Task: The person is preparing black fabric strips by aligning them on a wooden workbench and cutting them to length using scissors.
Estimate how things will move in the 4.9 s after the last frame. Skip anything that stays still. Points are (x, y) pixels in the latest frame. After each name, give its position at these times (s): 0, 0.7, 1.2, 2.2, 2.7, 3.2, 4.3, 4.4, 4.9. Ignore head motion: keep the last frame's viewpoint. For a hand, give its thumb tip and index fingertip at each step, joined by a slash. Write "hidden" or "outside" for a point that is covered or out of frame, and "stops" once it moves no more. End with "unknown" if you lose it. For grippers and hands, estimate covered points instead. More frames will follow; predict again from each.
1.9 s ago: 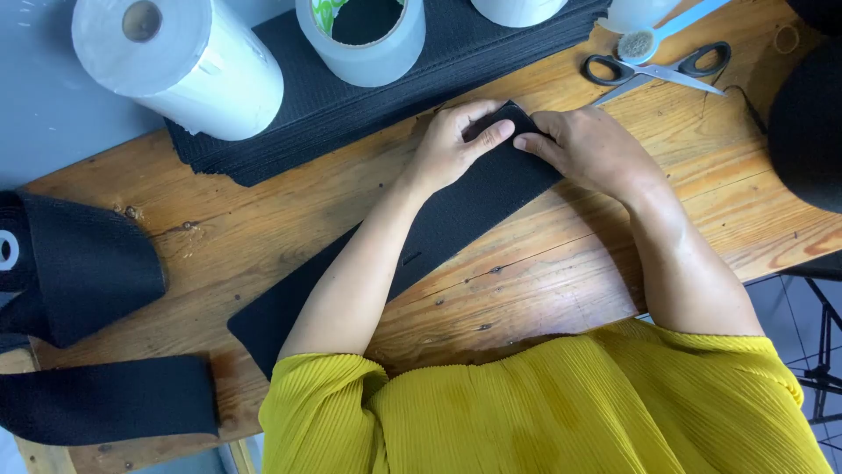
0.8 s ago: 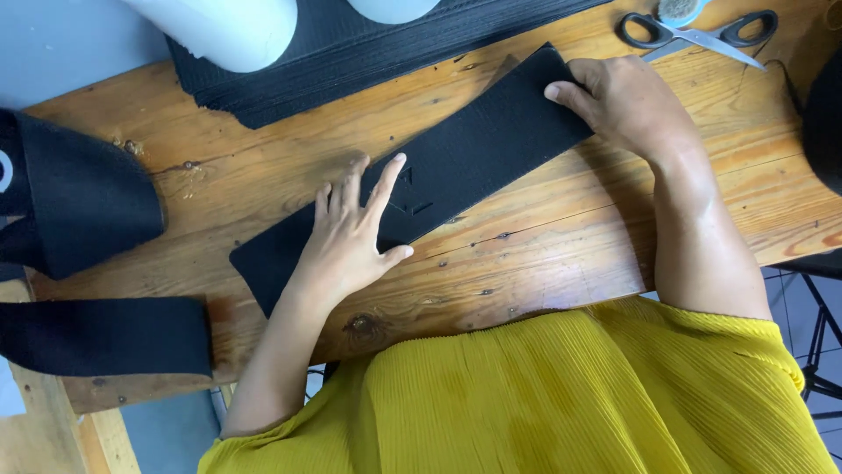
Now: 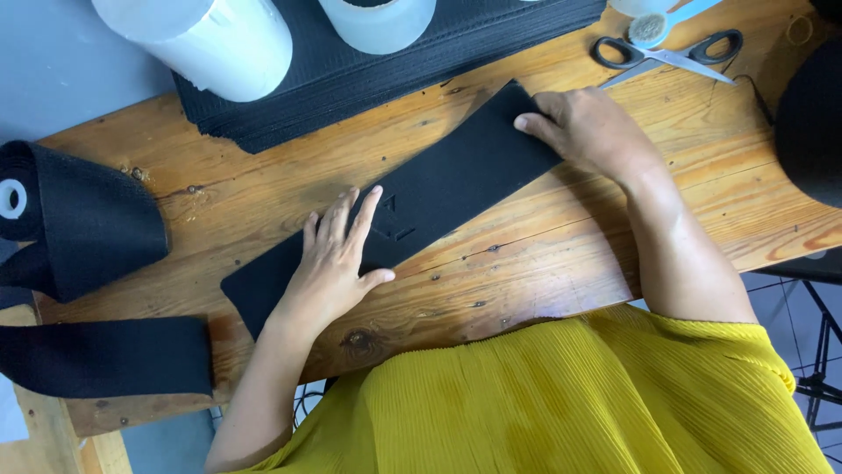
left hand: (394, 274)/(376, 191) (501, 104)/(500, 85) (501, 103)/(498, 104) (508, 126)/(468, 135) (509, 125)/(473, 135) (511, 126)/(457, 128) (509, 129)/(489, 100) (509, 130)/(482, 96) (509, 129)/(482, 95)
right hand: (519, 121)/(557, 132) (505, 128)/(533, 146) (502, 133)/(533, 156) (542, 107)/(544, 132) (559, 107)/(554, 138) (536, 145)/(558, 168) (561, 123)/(557, 149) (550, 133)/(564, 165) (542, 132)/(559, 162)

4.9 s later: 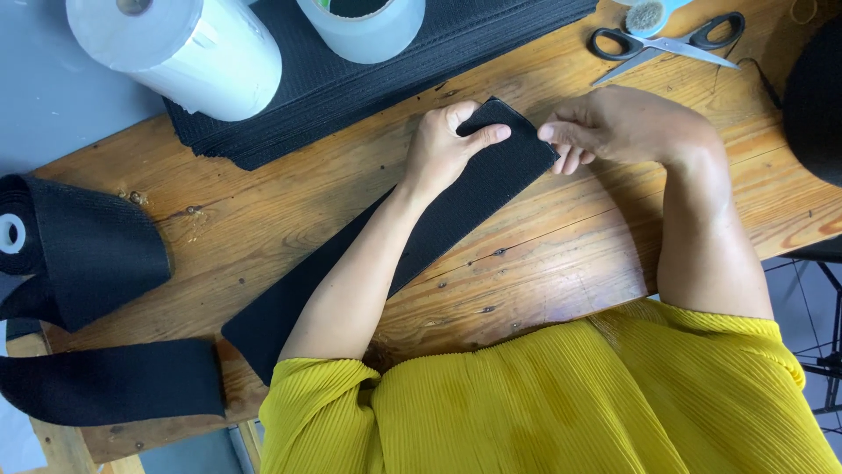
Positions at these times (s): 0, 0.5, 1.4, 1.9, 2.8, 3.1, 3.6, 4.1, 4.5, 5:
black fabric strip with embossed logo: (407, 238) (407, 238) (406, 239) (406, 236) (406, 237) (406, 237) (405, 236) (404, 235) (399, 230) (446, 194)
left hand: (506, 132)/(477, 98) (507, 134)/(478, 99) (508, 132)/(484, 102) (507, 130)/(480, 97) (508, 128)/(469, 138) (508, 129)/(456, 136) (507, 128)/(459, 138) (507, 130)/(500, 100) (494, 146)/(481, 99) (371, 246)/(368, 210)
right hand: (541, 134)/(560, 163) (523, 136)/(548, 148) (533, 113)/(537, 136) (545, 114)/(543, 141) (545, 109)/(540, 136) (532, 116)/(548, 141) (519, 126)/(535, 132) (507, 133)/(523, 137) (516, 119)/(540, 128) (590, 70)/(627, 71)

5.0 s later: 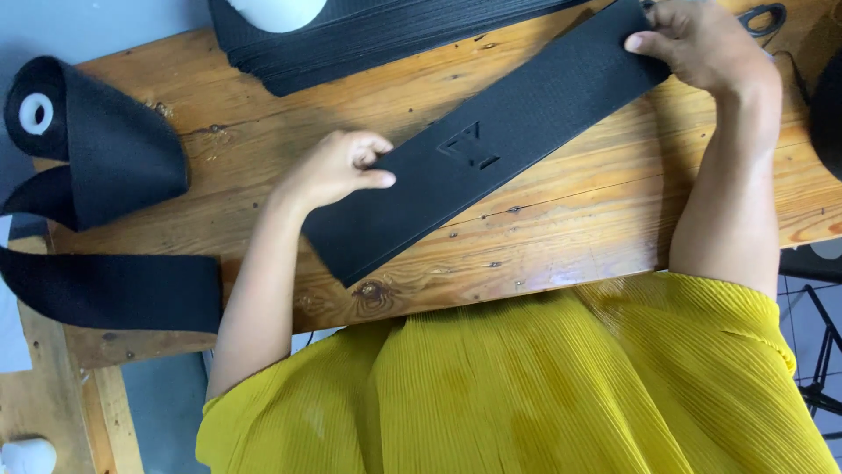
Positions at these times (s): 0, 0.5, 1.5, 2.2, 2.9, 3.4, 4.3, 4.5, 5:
black fabric strip with embossed logo: (471, 146) (475, 132) (478, 121) (475, 118) (476, 100) (473, 102) (479, 100) stops
left hand: (391, 185)/(392, 151) (314, 206)/(301, 173) (302, 191)/(294, 187) (299, 187)/(294, 187) (294, 148)/(291, 148) (292, 147)/(291, 145) (292, 157)/(286, 145) stops
right hand: (630, 41)/(668, 44) (643, 31)/(651, 41) (650, 22)/(667, 38) (652, 18)/(688, 47) (662, 17)/(682, 40) (665, 26)/(681, 50) (674, 18)/(682, 27) stops

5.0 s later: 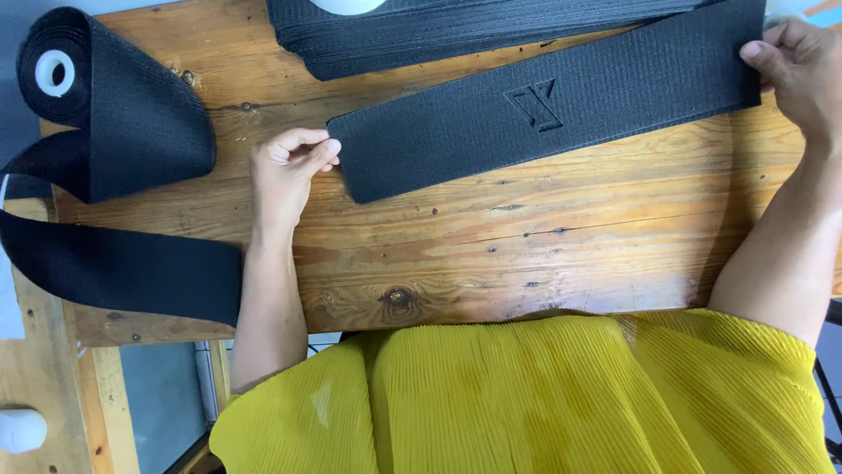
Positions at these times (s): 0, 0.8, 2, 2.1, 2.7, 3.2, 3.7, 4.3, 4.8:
black fabric strip with embossed logo: (537, 107) (508, 112) (487, 147) (488, 146) (489, 145) (489, 148) (480, 155) (481, 161) (481, 166)
left hand: (336, 146)/(330, 135) (313, 135)/(305, 124) (294, 165)/(291, 133) (296, 165)/(293, 131) (296, 164)/(291, 140) stops
right hand: (745, 43)/(760, 57) (715, 60)/(734, 76) (682, 110)/(709, 127) (682, 109)/(710, 126) (687, 108)/(700, 115) (686, 117)/(707, 123) (684, 133)/(696, 151) stops

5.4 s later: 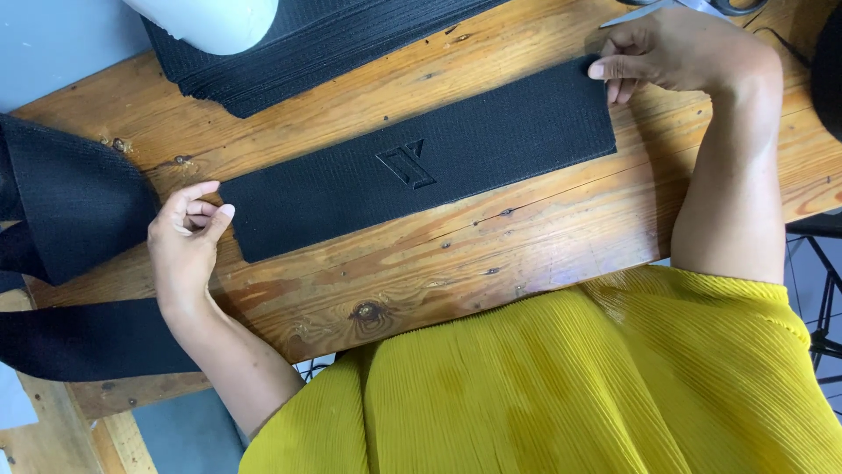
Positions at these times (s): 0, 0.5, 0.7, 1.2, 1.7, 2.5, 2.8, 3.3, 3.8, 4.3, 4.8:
black fabric strip with embossed logo: (409, 165) (408, 162) (409, 163) (412, 164) (412, 164) (422, 160) (411, 160) (427, 153) (428, 153) (439, 154) (448, 147)
left hand: (230, 208)/(217, 186) (228, 205)/(216, 185) (229, 205)/(215, 185) (229, 207)/(217, 195) (227, 208)/(219, 199) (261, 265)/(224, 186) (265, 254)/(232, 184) (230, 227)/(202, 183) (224, 205)/(205, 166) (258, 207)/(243, 189) (248, 201)/(243, 190)
right hand: (591, 71)/(615, 92) (593, 67)/(615, 88) (593, 67)/(615, 89) (596, 67)/(619, 86) (595, 64)/(625, 86) (595, 57)/(622, 80) (596, 56)/(625, 78) (599, 49)/(625, 66) (604, 51)/(624, 61) (623, 46)/(645, 54) (634, 36)/(649, 35)

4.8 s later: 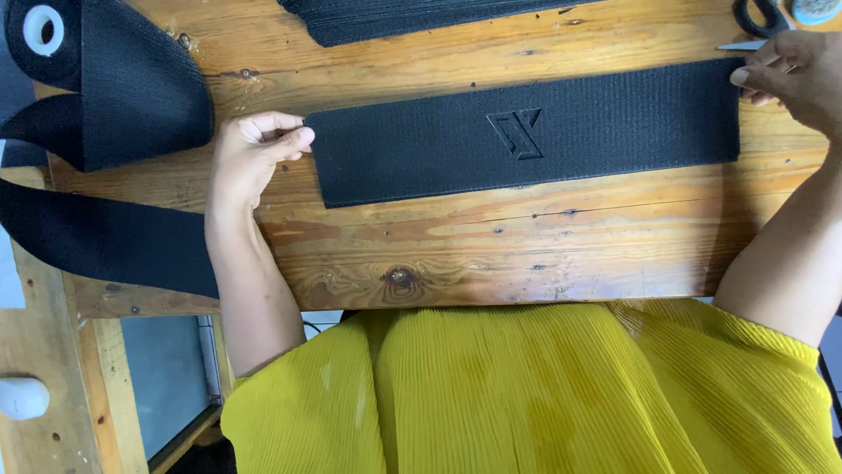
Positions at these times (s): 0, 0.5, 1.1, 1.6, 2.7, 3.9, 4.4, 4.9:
black fabric strip with embossed logo: (520, 134) (523, 134) (520, 131) (520, 131) (501, 134) (486, 138) stops
left hand: (310, 136)/(306, 123) (312, 140)/(307, 121) (312, 134)/(306, 118) (313, 138)/(308, 120) (297, 129)/(292, 116) (287, 127)/(285, 103) (286, 127)/(280, 106) (288, 129)/(270, 112)
right hand: (732, 72)/(746, 75) (736, 64)/(749, 70) (734, 64)/(746, 69) (733, 63)/(745, 70) (729, 71)/(746, 78) (702, 95)/(721, 77) (658, 112)/(654, 104) (661, 112)/(655, 106)

